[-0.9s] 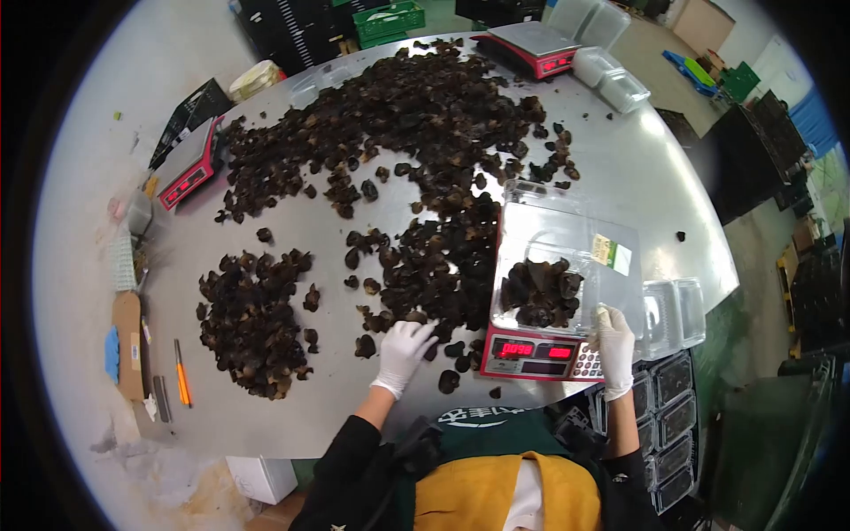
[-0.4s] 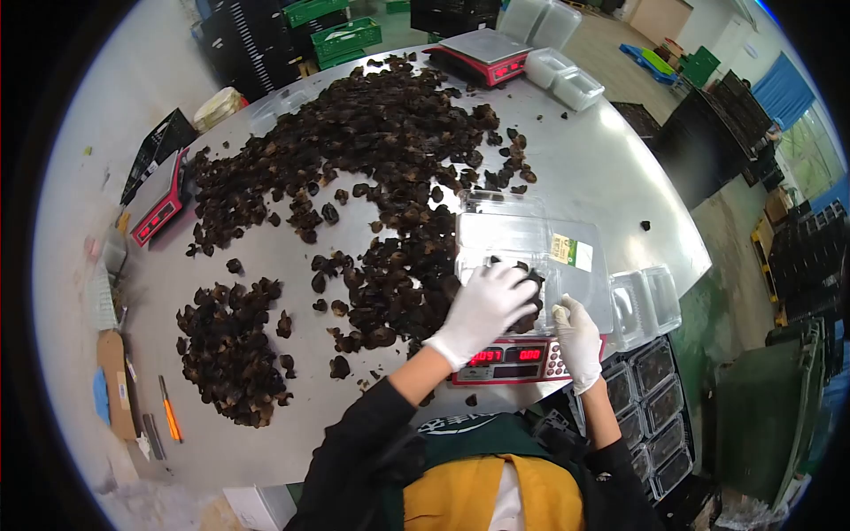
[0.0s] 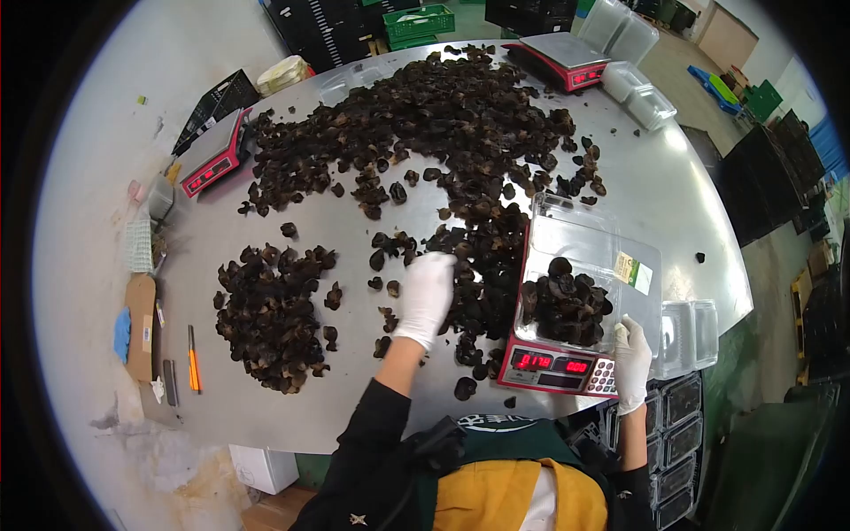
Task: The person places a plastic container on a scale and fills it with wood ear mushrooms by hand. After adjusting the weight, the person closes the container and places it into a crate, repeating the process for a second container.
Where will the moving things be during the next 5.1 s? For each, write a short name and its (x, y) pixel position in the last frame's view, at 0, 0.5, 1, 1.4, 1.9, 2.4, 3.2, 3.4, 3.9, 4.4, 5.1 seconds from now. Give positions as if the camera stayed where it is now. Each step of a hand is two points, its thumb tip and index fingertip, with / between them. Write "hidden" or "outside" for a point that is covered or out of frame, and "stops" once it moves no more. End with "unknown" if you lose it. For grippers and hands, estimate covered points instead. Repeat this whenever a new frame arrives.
clear plastic clamshell container: (568, 279) (568, 279) (568, 279) (568, 279) (568, 279) (568, 279) (568, 279) (568, 279) (567, 285) (565, 305) (687, 456)
handful of wood ear mushrooms: hidden hidden (427, 319) (546, 290) hidden hidden hidden hidden hidden hidden hidden
left hand: (449, 267)/(451, 261) (310, 280)/(307, 266) (425, 327)/(430, 315) (530, 297)/(550, 288) (537, 308)/(540, 292) (311, 286)/(304, 265) (435, 330)/(437, 326) (472, 298)/(474, 292) (542, 238)/(538, 206) (532, 337)/(531, 302) (583, 402)/(595, 384)
right hand: (618, 327)/(626, 318) (634, 328)/(636, 322) (631, 333)/(634, 326) (619, 338)/(622, 331) (610, 335)/(616, 324) (641, 342)/(642, 335) (634, 352)/(634, 346) (625, 352)/(624, 347) (604, 337)/(595, 349) (603, 333)/(592, 342) (682, 493)/(671, 495)

